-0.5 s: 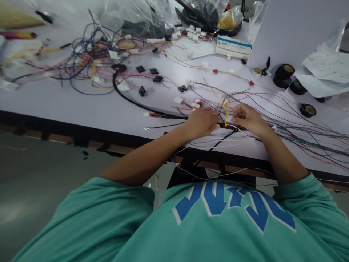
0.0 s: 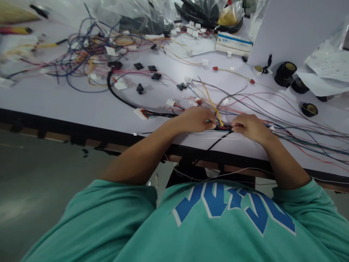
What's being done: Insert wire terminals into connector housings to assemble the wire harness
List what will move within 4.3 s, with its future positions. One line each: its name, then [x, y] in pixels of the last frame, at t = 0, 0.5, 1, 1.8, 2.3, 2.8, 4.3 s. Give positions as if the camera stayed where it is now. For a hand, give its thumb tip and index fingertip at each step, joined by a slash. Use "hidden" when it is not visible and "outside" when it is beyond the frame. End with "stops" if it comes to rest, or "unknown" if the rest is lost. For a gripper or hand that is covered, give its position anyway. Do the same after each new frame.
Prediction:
small teal connector housing: hidden [211, 117] hidden hidden hidden hidden [200, 107]
left hand: [212, 124]/[213, 126] [218, 119]/[218, 121] [220, 121]/[219, 123] [216, 128]/[216, 130] [219, 121]/[222, 122] [220, 125]/[220, 126] [209, 96]/[209, 99]
right hand: [233, 129]/[235, 132] [233, 127]/[234, 131] [220, 125]/[223, 127] [222, 122]/[225, 124] [223, 121]/[223, 120] [223, 125]/[223, 124] [225, 120]/[221, 121]

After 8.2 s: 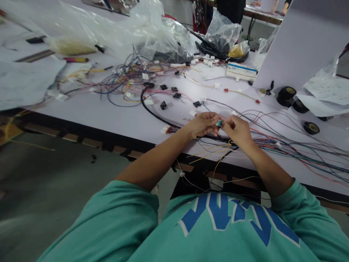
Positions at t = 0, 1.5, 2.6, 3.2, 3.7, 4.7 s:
small teal connector housing: [219, 124] [201, 116] [205, 125] [205, 127] [206, 126] [210, 114]
left hand: [223, 119]/[221, 122] [203, 114]/[204, 115] [203, 124]/[209, 126] [204, 125]/[209, 128] [205, 126]/[209, 128] [211, 115]/[212, 111]
right hand: [225, 125]/[228, 128] [244, 142]/[239, 143] [240, 145]/[234, 151] [253, 148]/[246, 151] [245, 147]/[243, 143] [242, 138]/[242, 143]

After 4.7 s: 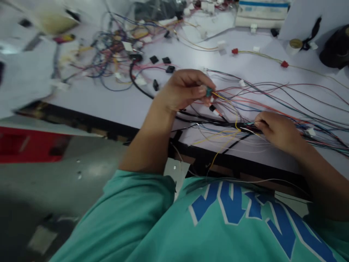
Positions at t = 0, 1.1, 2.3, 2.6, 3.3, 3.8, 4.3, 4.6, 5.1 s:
left hand: [208, 93]/[212, 87] [224, 120]/[224, 123] [232, 121]/[231, 121] [233, 121]/[231, 121] [233, 124]/[231, 122] [233, 125]/[233, 122] [235, 126]/[234, 122] [236, 127]/[232, 123] [232, 125]/[227, 129]
right hand: [258, 123]/[256, 129] [252, 125]/[249, 127] [253, 120]/[249, 118] [253, 119]/[250, 118] [251, 127]/[245, 124] [254, 122]/[247, 123] [252, 121]/[253, 123] [255, 125]/[253, 126] [254, 131]/[249, 132]

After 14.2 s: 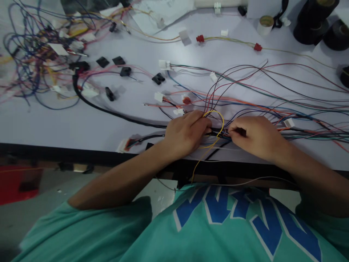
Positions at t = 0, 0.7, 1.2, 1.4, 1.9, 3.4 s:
multicolored wire harness with black sleeve: [219, 133] [219, 133] [220, 131] [223, 131] [223, 125] [224, 128]
left hand: [207, 124]/[207, 126] [208, 124]/[208, 128] [210, 124]/[209, 124] [212, 124]/[209, 124] [212, 122]/[211, 122] [212, 121]/[211, 120]
right hand: [233, 134]/[229, 139] [233, 132]/[229, 137] [232, 130]/[227, 131] [238, 129]/[234, 133] [232, 117]/[233, 122] [234, 125]/[237, 128]

